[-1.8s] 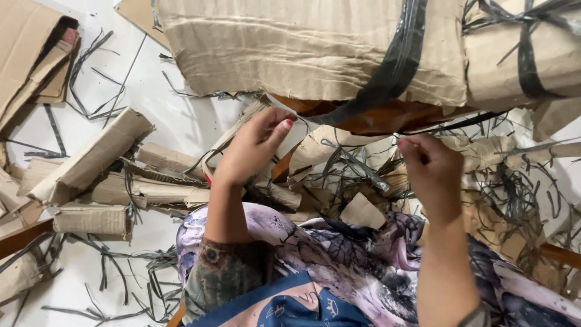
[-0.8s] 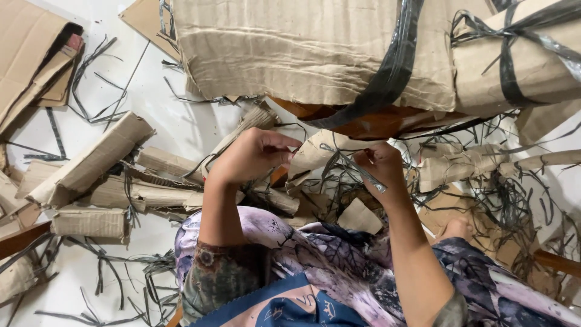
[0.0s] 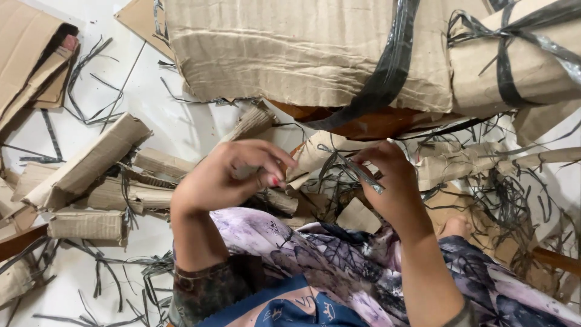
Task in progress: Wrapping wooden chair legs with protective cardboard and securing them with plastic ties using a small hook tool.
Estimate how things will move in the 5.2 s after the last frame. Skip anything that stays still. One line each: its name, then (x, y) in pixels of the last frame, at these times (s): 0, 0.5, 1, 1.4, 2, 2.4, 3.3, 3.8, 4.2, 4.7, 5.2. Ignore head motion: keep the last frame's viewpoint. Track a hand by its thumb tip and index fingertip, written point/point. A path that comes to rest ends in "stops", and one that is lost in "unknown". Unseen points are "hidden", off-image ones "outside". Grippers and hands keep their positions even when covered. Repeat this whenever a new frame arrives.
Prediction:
thin black plastic tie: (313, 171) (321, 186) (317, 189) (321, 178) (326, 178) (324, 182) (311, 163) (324, 157) (326, 164) (322, 171) (311, 176)
left hand: (280, 178)/(282, 183) (320, 182)/(324, 188) (317, 173)/(319, 182) (316, 173)/(320, 177) (318, 170)/(322, 177) (316, 179)/(317, 184) (283, 131)/(287, 132) (285, 130)/(291, 131) (303, 156)/(308, 166) (314, 166)/(316, 161) (313, 171)/(316, 162)
right hand: (357, 168)/(355, 162) (322, 193)/(326, 195) (321, 199)/(324, 187) (326, 179)/(331, 172) (331, 178)/(331, 179) (328, 177)/(324, 170) (319, 195)/(312, 199) (363, 165)/(357, 168) (345, 175)/(338, 164) (329, 182)/(326, 184) (303, 204)/(302, 196)

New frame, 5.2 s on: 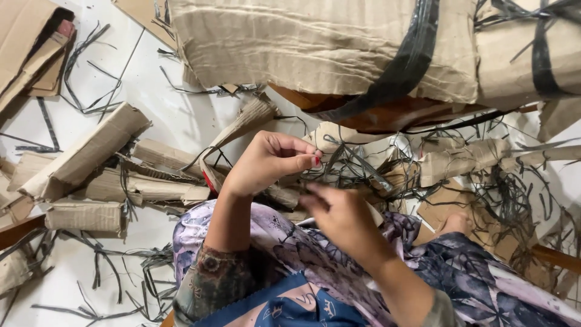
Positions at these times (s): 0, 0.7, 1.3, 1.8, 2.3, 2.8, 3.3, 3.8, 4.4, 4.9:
thin black plastic tie: (313, 171) (314, 165) (318, 163) (320, 165) (322, 166) (319, 157) (339, 146) hidden hidden hidden
left hand: (315, 165)/(318, 157) (316, 162)/(322, 156) (314, 163)/(316, 168) (312, 168)/(311, 164) (311, 170)/(314, 159) (300, 142)/(302, 143) (286, 142)/(283, 132) (280, 220)/(273, 224) (328, 218)/(325, 222) (350, 207)/(349, 209)
right hand: (304, 199)/(303, 191) (317, 168)/(320, 161) (320, 165)/(321, 157) (324, 168)/(330, 159) (324, 171)/(333, 161) (342, 169)/(349, 165) (404, 152)/(411, 143) (377, 176)/(375, 172) (371, 169)/(369, 168) (382, 172)/(382, 164)

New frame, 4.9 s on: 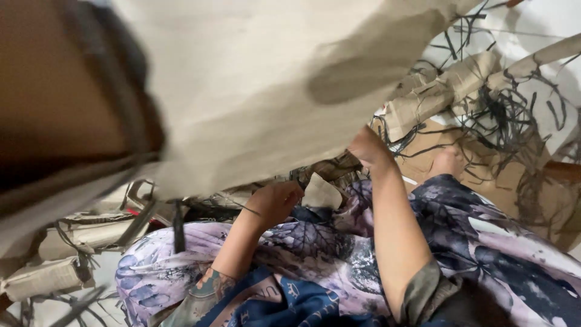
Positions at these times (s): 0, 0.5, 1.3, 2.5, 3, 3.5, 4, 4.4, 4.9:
thin black plastic tie: hidden hidden (245, 156) (209, 167) (207, 168) (212, 167) (222, 167) (229, 186) (236, 193)
left hand: (296, 196)/(298, 197) (220, 217)/(223, 208) (202, 154)/(218, 149) (154, 179)/(169, 182) (123, 186)/(140, 183) (138, 196)/(149, 190) (217, 227)/(226, 228) (232, 222)/(240, 223) (222, 207)/(236, 203)
right hand: (324, 147)/(325, 138) (313, 145)/(304, 135) (270, 152)/(269, 161) (251, 166)/(269, 164) (235, 193)/(250, 171) (205, 174)/(244, 158) (213, 173)/(250, 156) (248, 181)/(254, 168) (237, 196)/(236, 199)

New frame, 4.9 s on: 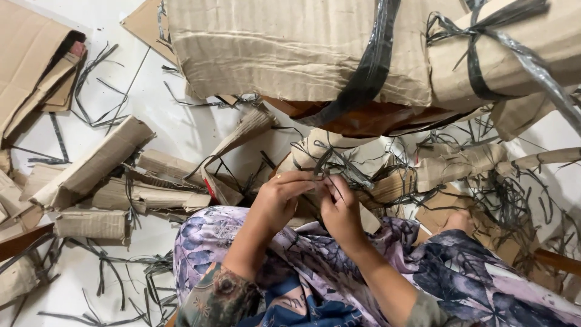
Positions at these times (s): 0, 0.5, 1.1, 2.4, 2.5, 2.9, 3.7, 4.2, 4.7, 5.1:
thin black plastic tie: (318, 178) (312, 186) (306, 178) (302, 175) (300, 174) (311, 169) (309, 174) (300, 174) (302, 175) (306, 172)
left hand: (302, 186)/(316, 187) (309, 183)/(311, 187) (297, 176)/(303, 177) (293, 169)/(295, 176) (279, 161)/(285, 171) (247, 130)/(256, 138) (285, 163)/(292, 168) (281, 147)/(294, 161) (269, 138)/(290, 163) (304, 171)/(304, 167)
right hand: (316, 181)/(314, 184) (308, 200)/(314, 193) (327, 182)/(313, 183) (302, 189)/(299, 188) (300, 189)/(298, 184) (328, 168)/(329, 170) (317, 177)/(317, 174) (303, 186)/(300, 185) (307, 185)/(308, 186) (303, 186)/(303, 188)

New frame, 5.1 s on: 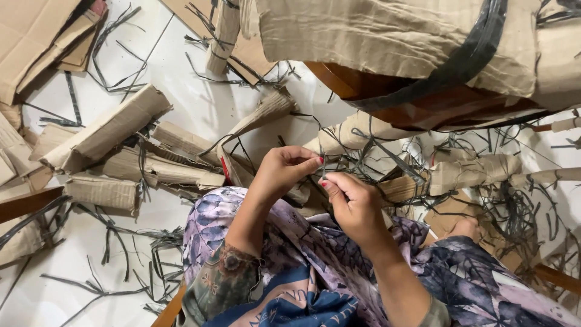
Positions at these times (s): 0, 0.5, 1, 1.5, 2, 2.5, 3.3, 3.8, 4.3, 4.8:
wooden chair wrapped in cardboard: (431, 42) (431, 42) (431, 42) (431, 42) (431, 42) (431, 42) (431, 42) (431, 42) (455, 37) outside
thin black plastic tie: (322, 165) (320, 167) (321, 159) (319, 153) (321, 154) (319, 154) (325, 160) (348, 160) hidden hidden
left hand: (318, 164)/(318, 160) (322, 159)/(320, 158) (320, 164)/(317, 159) (315, 163)/(317, 159) (313, 165)/(318, 157) (316, 163)/(313, 158) (313, 152)/(311, 151) (309, 173)/(315, 139) (322, 175)/(320, 163) (338, 161)/(336, 152)
right hand: (321, 180)/(320, 181) (323, 177)/(315, 178) (323, 163)/(324, 158) (323, 161)/(319, 158) (323, 162)/(320, 159) (319, 163)/(319, 162) (329, 166)/(328, 166) (379, 165)/(383, 158) (485, 133)/(479, 140) (505, 119)/(501, 129)

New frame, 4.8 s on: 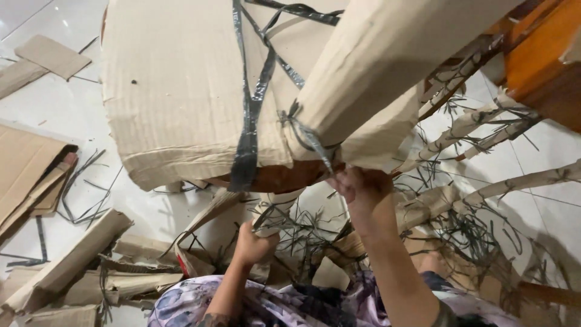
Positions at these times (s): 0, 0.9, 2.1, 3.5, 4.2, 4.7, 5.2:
wooden chair wrapped in cardboard: (263, 114) (243, 98) (259, 131) (241, 151) stops
thin black plastic tie: hidden hidden hidden (285, 244) (280, 240) (296, 225) (281, 209)
left hand: (277, 234)/(275, 227) (275, 225)/(273, 217) (283, 228)/(275, 224) (276, 265)/(280, 256) (277, 233)/(276, 240) (261, 223)/(262, 224) (263, 204)/(271, 208)
right hand: (349, 172)/(350, 180) (341, 154)/(350, 161) (351, 166)/(352, 168) (285, 241)/(286, 241) (280, 245)/(283, 245) (330, 218)/(333, 226) (294, 211)/(295, 214)

